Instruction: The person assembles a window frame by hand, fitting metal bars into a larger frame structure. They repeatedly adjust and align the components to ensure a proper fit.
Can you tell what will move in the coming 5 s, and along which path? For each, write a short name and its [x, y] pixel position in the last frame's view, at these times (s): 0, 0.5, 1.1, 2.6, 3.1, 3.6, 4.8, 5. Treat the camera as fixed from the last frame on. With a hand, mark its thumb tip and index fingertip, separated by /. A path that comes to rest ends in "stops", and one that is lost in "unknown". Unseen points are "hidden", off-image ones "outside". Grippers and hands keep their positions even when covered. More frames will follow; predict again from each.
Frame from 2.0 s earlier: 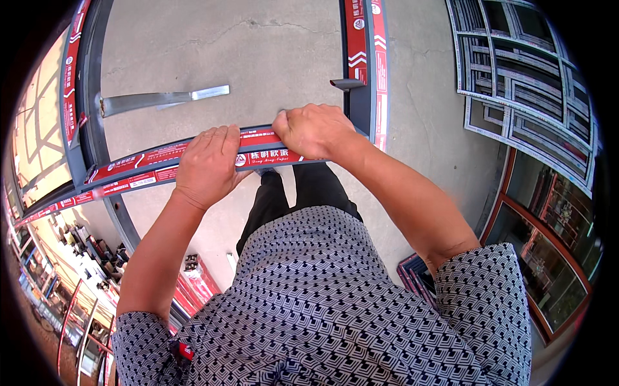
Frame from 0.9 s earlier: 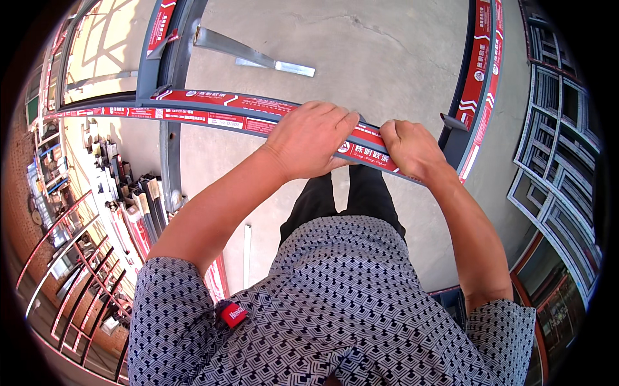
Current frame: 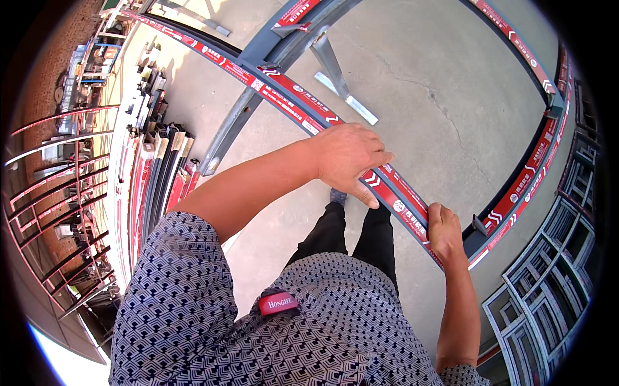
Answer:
gray metal bar with red protective tape: [363, 150] [362, 144] [368, 132] [355, 117] [357, 110] [355, 110] [344, 115] [341, 113]
left hand: [373, 203]/[385, 155] [371, 188]/[375, 162] [386, 200]/[392, 174] [412, 198]/[411, 186] [419, 195]/[419, 184] [415, 198]/[417, 185] [378, 173]/[380, 170] [374, 174]/[378, 165]
right hand: [436, 204]/[431, 216] [436, 199]/[430, 216] outside [280, 73]/[300, 82] [281, 69]/[302, 80] [280, 69]/[302, 81] [282, 79]/[302, 84] [278, 76]/[301, 82]

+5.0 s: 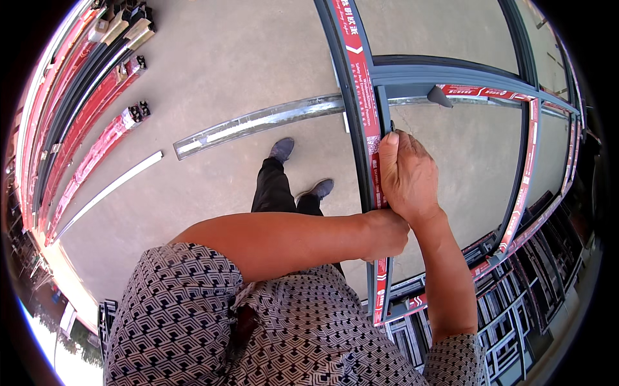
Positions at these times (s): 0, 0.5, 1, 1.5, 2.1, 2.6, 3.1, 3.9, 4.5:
gray metal bar with red protective tape: [395, 203] [398, 209] [394, 204] [391, 203] [391, 203] [390, 202] [391, 201] [376, 202] [378, 208]
left hand: [371, 249]/[376, 241] [384, 249]/[387, 242] [411, 247]/[406, 246] [411, 250]/[408, 247] [403, 256]/[400, 257] [377, 236]/[380, 237] [366, 238]/[372, 235] [353, 236]/[368, 226] [367, 254]/[367, 250]
right hand: [389, 132]/[390, 143] [435, 117]/[433, 116] [413, 108]/[384, 124] [399, 110]/[381, 131] [396, 110]/[388, 120] [387, 116]/[385, 133] [387, 115]/[380, 132] [373, 103]/[354, 121] [379, 114]/[359, 131]

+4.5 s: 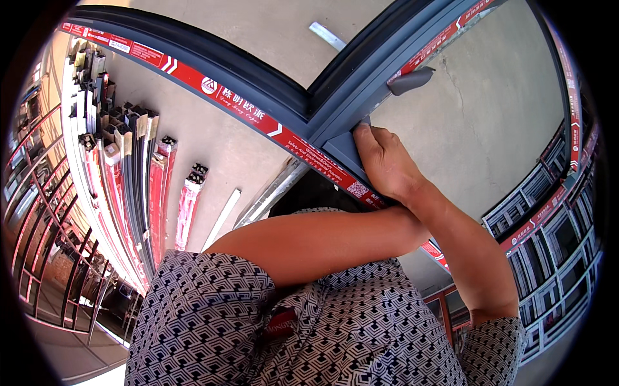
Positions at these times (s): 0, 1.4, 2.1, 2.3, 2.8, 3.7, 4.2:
gray metal bar with red protective tape: [406, 205] [415, 216] [428, 205] [427, 200] [423, 198] [420, 188] [422, 195]
left hand: [415, 242]/[417, 235] [413, 242]/[421, 233] [405, 218]/[426, 196] [404, 212]/[425, 189] [403, 220]/[436, 177] [442, 189]/[422, 142] [363, 192]/[397, 140]
right hand: [355, 130]/[359, 135] [385, 127]/[382, 153] [454, 211]/[436, 213] [445, 202]/[432, 209] [445, 200]/[430, 204] [445, 206]/[433, 206] [447, 209]/[434, 208]

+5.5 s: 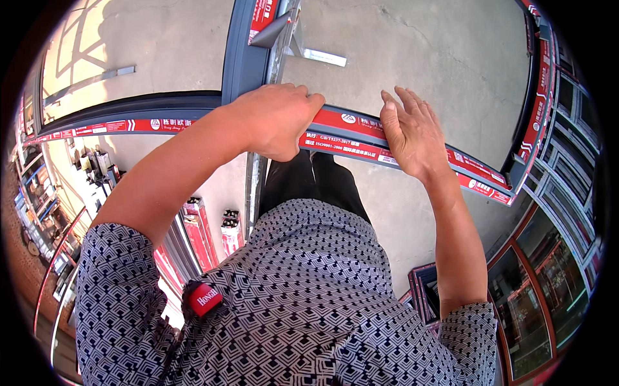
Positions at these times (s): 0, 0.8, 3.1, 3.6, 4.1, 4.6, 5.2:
gray metal bar with red protective tape: [382, 128] [374, 131] [384, 130] [389, 134] [405, 138] [399, 126] [400, 115]
left hand: [284, 142]/[310, 103] [333, 157]/[338, 126] [333, 158]/[330, 120] [336, 162]/[347, 109] [355, 158]/[362, 121] [347, 147]/[351, 104] [357, 136]/[366, 104]
right hand: [388, 105]/[390, 96] [384, 114]/[391, 137] [415, 133]/[415, 141] [407, 146]/[418, 137] [390, 144]/[405, 139] [432, 145]/[438, 136] [429, 132]/[431, 123]

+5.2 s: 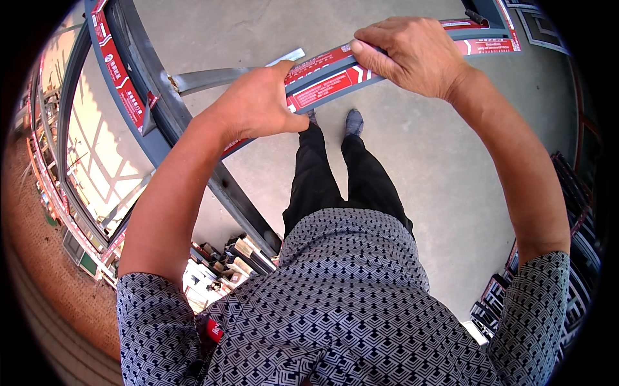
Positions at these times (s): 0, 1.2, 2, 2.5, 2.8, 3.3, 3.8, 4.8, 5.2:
gray metal bar with red protective tape: [319, 64] [317, 77] [334, 77] [342, 83] [338, 76] [350, 75] [360, 65] [345, 72] [334, 75]
left hand: [296, 117]/[291, 81] [301, 127]/[293, 89] [312, 132]/[304, 95] [318, 131]/[310, 93] [317, 129]/[307, 93] [317, 129]/[310, 90] [310, 130]/[304, 85] [300, 133]/[297, 91] [304, 133]/[296, 92]
right hand: [353, 53]/[365, 41] [333, 62]/[345, 68] [323, 33]/[323, 10] [325, 30]/outside outside [349, 25]/outside [370, 16]/outside unknown

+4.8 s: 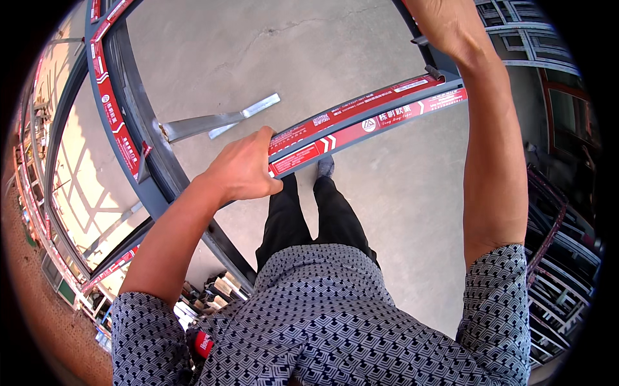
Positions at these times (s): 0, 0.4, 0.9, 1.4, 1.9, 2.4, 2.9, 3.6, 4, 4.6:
gray metal bar with red protective tape: [309, 127] [300, 131] [292, 138] [288, 139] [291, 138] [285, 143] [283, 140] [275, 147] [277, 148] [271, 147]
left hand: [271, 182]/[269, 144] [274, 181]/[269, 145] [287, 177]/[279, 148] [289, 171]/[295, 153] [289, 177]/[284, 147] [308, 183]/[293, 132] [246, 121]/[224, 97] [129, 123]/[125, 79] [255, 143]/[244, 128] [295, 178]/[265, 146]
right hand: [357, 10]/outside [294, 59]/[295, 27] [291, 112]/[314, 117] [299, 119]/[313, 122] [321, 149]/[298, 122] [328, 141]/[301, 119] [328, 143]/[298, 123] [330, 141]/[298, 121] [329, 138]/[299, 120] [321, 141]/[292, 121]

